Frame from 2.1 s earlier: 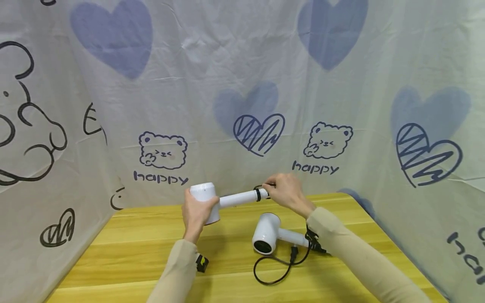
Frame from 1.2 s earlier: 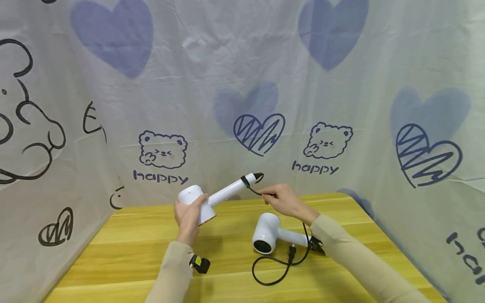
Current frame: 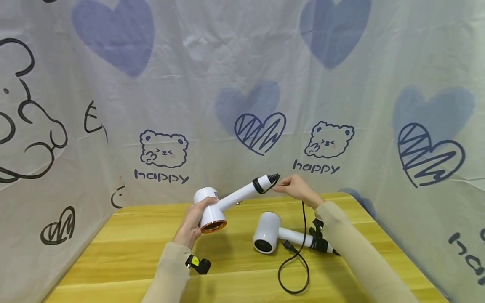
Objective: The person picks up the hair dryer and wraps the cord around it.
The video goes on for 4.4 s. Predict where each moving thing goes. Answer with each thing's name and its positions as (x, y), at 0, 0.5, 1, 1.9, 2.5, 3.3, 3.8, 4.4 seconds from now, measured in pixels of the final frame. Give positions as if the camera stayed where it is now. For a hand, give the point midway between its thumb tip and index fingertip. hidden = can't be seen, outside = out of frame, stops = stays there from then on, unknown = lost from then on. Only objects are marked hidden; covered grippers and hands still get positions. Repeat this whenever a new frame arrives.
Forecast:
white hair dryer: (223, 205) (228, 208) (226, 205) (215, 200) (212, 202) (219, 200) (226, 207) (229, 213)
black power cord: (305, 229) (306, 228) (300, 227) (296, 246) (300, 224) (302, 222) (304, 210) (267, 194)
left hand: (214, 197) (217, 196) (215, 192) (200, 193) (200, 198) (209, 198) (219, 202) (220, 201)
right hand: (272, 189) (270, 187) (262, 184) (254, 189) (259, 193) (269, 196) (271, 187) (266, 184)

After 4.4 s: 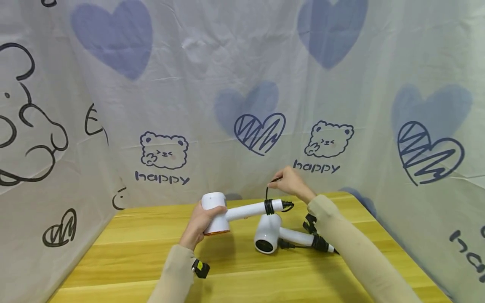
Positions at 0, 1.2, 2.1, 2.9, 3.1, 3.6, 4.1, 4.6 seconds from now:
white hair dryer: (230, 214) (221, 201) (220, 201) (218, 202) (220, 203) (228, 209) (229, 213) (232, 215)
black power cord: (268, 194) (257, 191) (265, 195) (270, 197) (270, 196) (265, 194) (271, 197) (267, 202)
left hand: (220, 202) (205, 192) (206, 194) (209, 196) (211, 197) (218, 200) stops
right hand: (266, 184) (256, 192) (266, 198) (279, 198) (280, 198) (282, 192) (273, 186) (265, 185)

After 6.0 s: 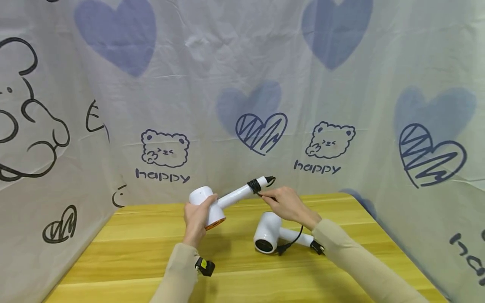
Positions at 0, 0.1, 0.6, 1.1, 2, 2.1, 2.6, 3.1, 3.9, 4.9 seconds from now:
white hair dryer: (221, 203) (220, 203) (219, 200) (224, 199) (230, 215) (230, 216) (228, 211) (221, 204) (218, 201) (227, 204)
black power cord: (258, 193) (259, 193) (262, 193) (266, 188) (268, 202) (268, 205) (260, 201) (256, 196) (251, 189) (257, 190)
left hand: (208, 195) (208, 195) (207, 195) (213, 194) (222, 200) (222, 200) (217, 196) (207, 194) (205, 193) (218, 196)
right hand: (258, 194) (259, 194) (268, 199) (278, 195) (271, 180) (269, 181) (262, 185) (258, 189) (257, 197) (275, 202)

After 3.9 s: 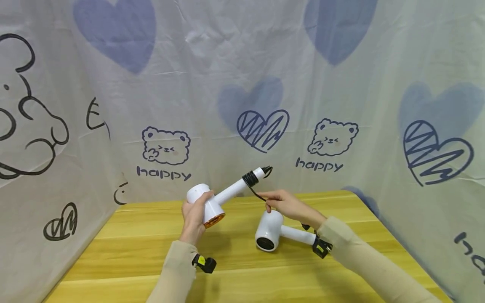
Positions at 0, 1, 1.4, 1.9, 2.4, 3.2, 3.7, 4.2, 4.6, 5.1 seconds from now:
white hair dryer: (219, 199) (229, 202) (235, 218) (236, 219) (230, 208) (221, 200) (232, 203) (234, 217) (221, 221) (203, 226)
black power cord: (252, 187) (258, 188) (273, 213) (273, 215) (264, 201) (250, 181) (264, 187) (272, 217) (257, 224) (237, 229)
left hand: (207, 191) (219, 195) (227, 202) (225, 202) (216, 195) (207, 193) (221, 193) (226, 200) (213, 204) (194, 208)
right hand: (259, 195) (277, 200) (275, 192) (267, 184) (260, 187) (261, 195) (272, 200) (265, 202) (243, 203) (223, 208)

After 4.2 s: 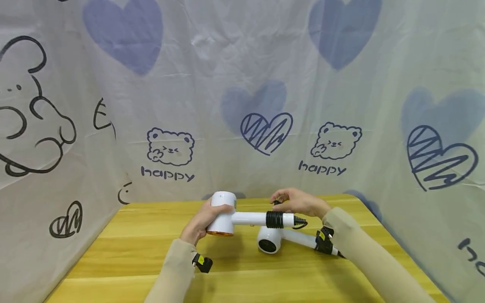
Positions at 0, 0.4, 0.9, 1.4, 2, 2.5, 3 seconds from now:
white hair dryer: (237, 218) (224, 222) (206, 227) (208, 235) (217, 238) (220, 239) (221, 241)
black power cord: (274, 219) (259, 225) (240, 230) (238, 245) (235, 256) (234, 258) (232, 260)
left hand: (229, 201) (216, 205) (197, 208) (204, 214) (215, 213) (221, 212) (224, 212)
right hand: (268, 204) (245, 205) (226, 210) (229, 225) (232, 236) (228, 241) (226, 241)

